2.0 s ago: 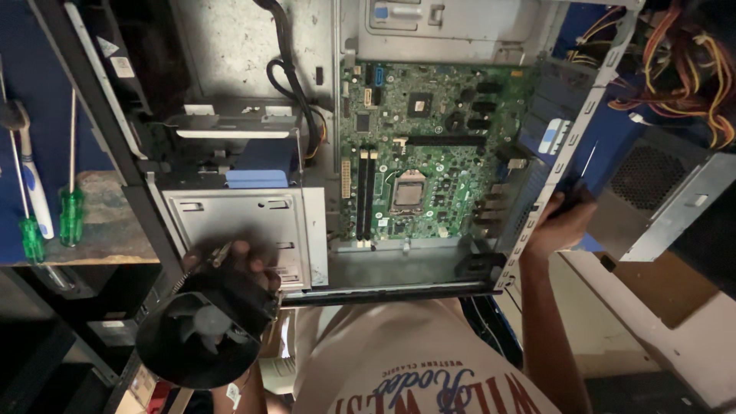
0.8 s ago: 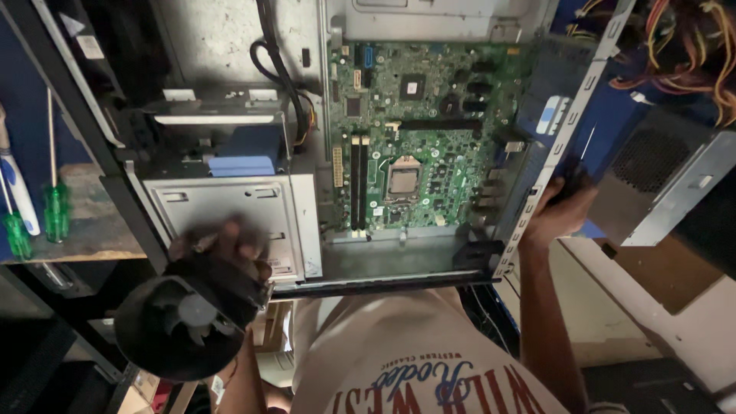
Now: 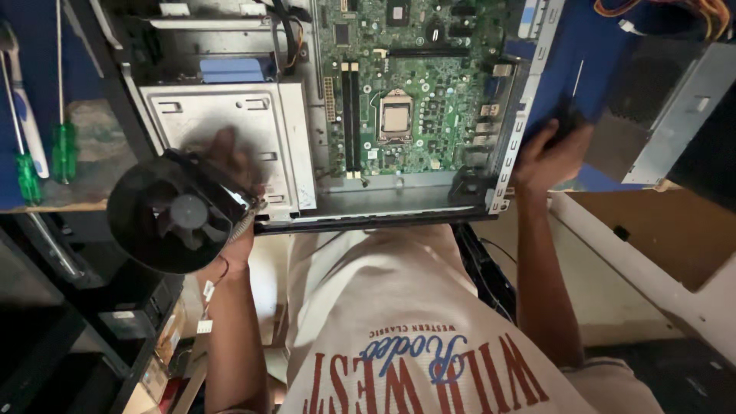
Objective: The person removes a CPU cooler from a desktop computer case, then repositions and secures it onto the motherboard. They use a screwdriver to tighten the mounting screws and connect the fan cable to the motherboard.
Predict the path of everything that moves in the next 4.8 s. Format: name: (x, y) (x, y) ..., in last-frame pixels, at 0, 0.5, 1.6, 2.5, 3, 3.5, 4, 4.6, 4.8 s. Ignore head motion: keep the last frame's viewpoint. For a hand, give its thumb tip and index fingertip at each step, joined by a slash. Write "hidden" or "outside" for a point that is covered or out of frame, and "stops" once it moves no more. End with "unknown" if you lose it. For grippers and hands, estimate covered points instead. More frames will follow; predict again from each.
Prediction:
black CPU cooler fan: (184, 212) (188, 225) (196, 239) (196, 250) (205, 258) (206, 248) (203, 250) (242, 254) (253, 269)
small black screwdriver: (570, 106) (571, 117) (577, 120) (581, 123) (591, 123) (591, 120) (584, 129) (623, 191) (566, 195)
left hand: (168, 204)/(193, 155) (148, 231)/(178, 172) (162, 204)/(175, 157) (170, 196)/(186, 157) (180, 195)/(198, 168) (176, 201)/(197, 155) (142, 299)/(187, 171) (178, 295)/(231, 194) (185, 308)/(244, 203)
right hand: (556, 121)/(581, 115) (558, 130)/(576, 122) (562, 132)/(583, 126) (570, 137)/(587, 127) (576, 134)/(599, 127) (574, 134)/(596, 124) (568, 142)/(593, 136) (607, 192)/(605, 185) (562, 198)/(555, 180)

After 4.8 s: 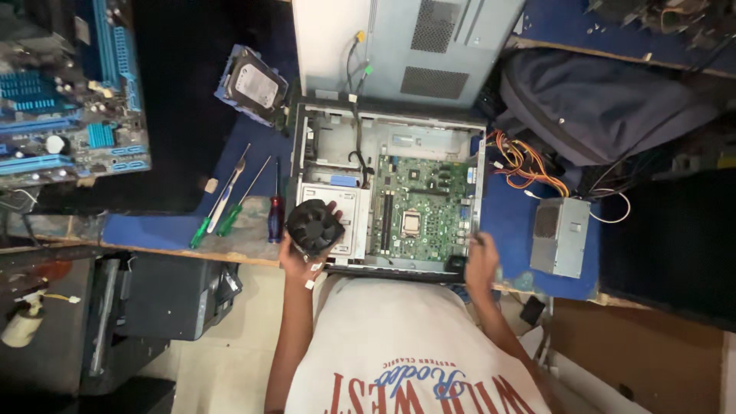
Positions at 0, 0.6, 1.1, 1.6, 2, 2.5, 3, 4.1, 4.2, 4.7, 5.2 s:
black CPU cooler fan: (314, 227) (313, 230) (324, 239) (387, 257) (386, 249) (230, 232) (244, 235) (225, 232) stops
open desktop computer case: (388, 191) (388, 191) (388, 191) (388, 191) (388, 191) (388, 191) (388, 191) (377, 205) (376, 206) (404, 202) (404, 204)
small black screwdriver: (477, 239) hidden hidden hidden hidden hidden hidden hidden hidden (231, 191) (231, 191)
left hand: (284, 229)/(317, 200) (286, 237)/(320, 207) (298, 243)/(327, 218) (382, 260)/(373, 234) (385, 274)/(364, 247) (219, 257)/(223, 256) (230, 241)/(236, 240) (305, 192)/(293, 190) (303, 195)/(296, 193) (379, 188)/(365, 180) (388, 186)/(373, 170)
right hand: (475, 240)/(470, 231) (303, 268)/(301, 236) (379, 265)/(378, 248) (388, 291)/(409, 226) (385, 282)/(414, 220) (419, 279)/(431, 242) (452, 273)/(458, 254) (467, 247)/(476, 232) (471, 246)/(478, 230) (488, 237)/(490, 223) (488, 237)/(490, 223)

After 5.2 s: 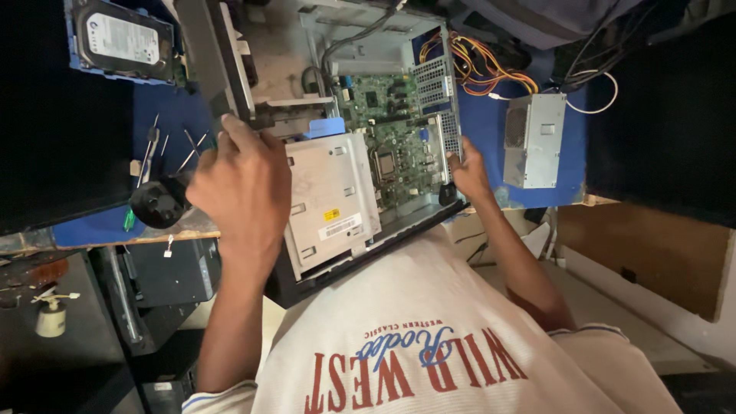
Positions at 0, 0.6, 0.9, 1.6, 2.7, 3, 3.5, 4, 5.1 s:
open desktop computer case: (339, 132) (331, 132) (332, 136) (343, 137) (343, 127) (326, 133) (281, 146) (279, 144) (328, 131)
left hand: (254, 130)/(225, 114) (237, 136)/(212, 131) (235, 148)/(223, 155) (252, 158)/(244, 154) (249, 156)/(241, 148) (230, 158)/(226, 152) (218, 157)/(219, 150) (218, 152)/(213, 146) (234, 153)/(230, 151)
right hand: (447, 150)/(448, 134) (449, 156)/(452, 137) (457, 158)/(460, 140) (463, 156)/(464, 149) (473, 109)/(454, 125) (469, 121)/(455, 140) (380, 145)/(398, 102) (371, 143)/(397, 94) (486, 116)/(474, 114)

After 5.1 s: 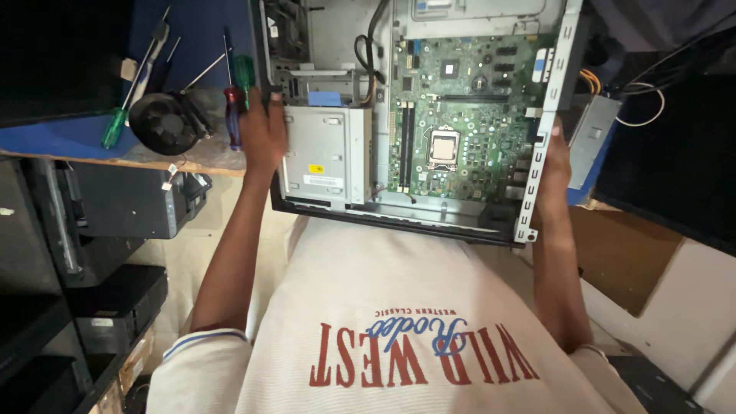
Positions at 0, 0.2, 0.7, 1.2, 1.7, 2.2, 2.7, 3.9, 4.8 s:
open desktop computer case: (403, 103) (405, 102) (403, 102) (405, 93) (401, 89) (428, 103) (418, 119) (394, 173) (392, 144)
left hand: (276, 97)/(266, 93) (281, 94)/(269, 89) (250, 100)/(275, 102) (298, 135)/(274, 108) (262, 154)/(179, 97) (262, 171)/(171, 104) (269, 172)/(199, 119) (271, 179)/(256, 175) (275, 154)/(256, 132)
right hand: (559, 126)/(538, 118) (551, 125)/(535, 135) (542, 127)/(522, 128) (531, 141)/(534, 98) (537, 175)/(562, 133) (579, 201)/(625, 148) (566, 191)/(580, 133) (523, 159)/(505, 175) (507, 172)/(496, 162)

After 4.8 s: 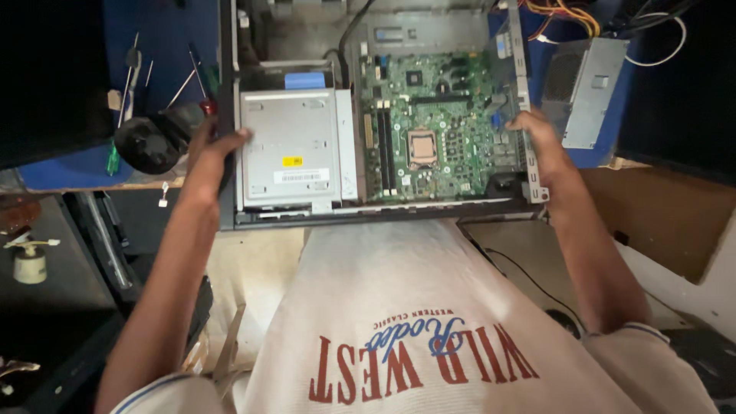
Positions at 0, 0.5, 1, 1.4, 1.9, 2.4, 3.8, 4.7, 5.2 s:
black CPU cooler fan: (151, 144) (151, 144) (151, 144) (151, 144) (139, 157) (116, 177) (461, 173) (450, 153) (451, 158)
open desktop computer case: (374, 109) (369, 112) (364, 117) (364, 116) (366, 138) stops
left hand: (246, 135)/(230, 117) (252, 143)/(242, 130) (249, 159)/(233, 139) (244, 150)/(228, 130) (165, 158)/(61, 176) (148, 192)/(45, 197) (416, 196)/(429, 137) (414, 218)/(426, 212) (415, 218)/(423, 213)
right hand: (514, 123)/(502, 115) (493, 142)/(492, 100) (495, 144)/(496, 99) (498, 144)/(499, 97) (500, 138)/(498, 94) (497, 141)/(498, 97) (476, 246)/(483, 170) (461, 203)/(437, 134) (464, 203)/(435, 135)

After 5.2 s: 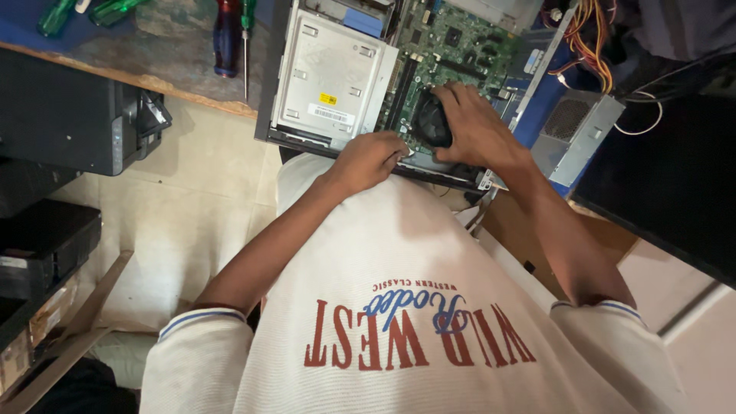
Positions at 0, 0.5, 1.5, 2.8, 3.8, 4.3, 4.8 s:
black CPU cooler fan: (435, 118) (435, 121) (436, 115) (411, 113) stops
large green-handled screwdriver: (246, 25) (246, 25) (246, 25) (246, 25) outside outside (468, 102)
left hand: (396, 157)/(404, 155) (397, 163)/(406, 156) (395, 163)/(404, 160) (317, 114)/(326, 103) (203, 11)/outside outside (430, 100)/(453, 75)
right hand: (438, 157)/(437, 88) (442, 158)/(440, 91) (445, 156)/(438, 85) (452, 109)/(469, 78) (472, 136)/(479, 128) (458, 135)/(462, 129) (434, 89)/(486, 50)

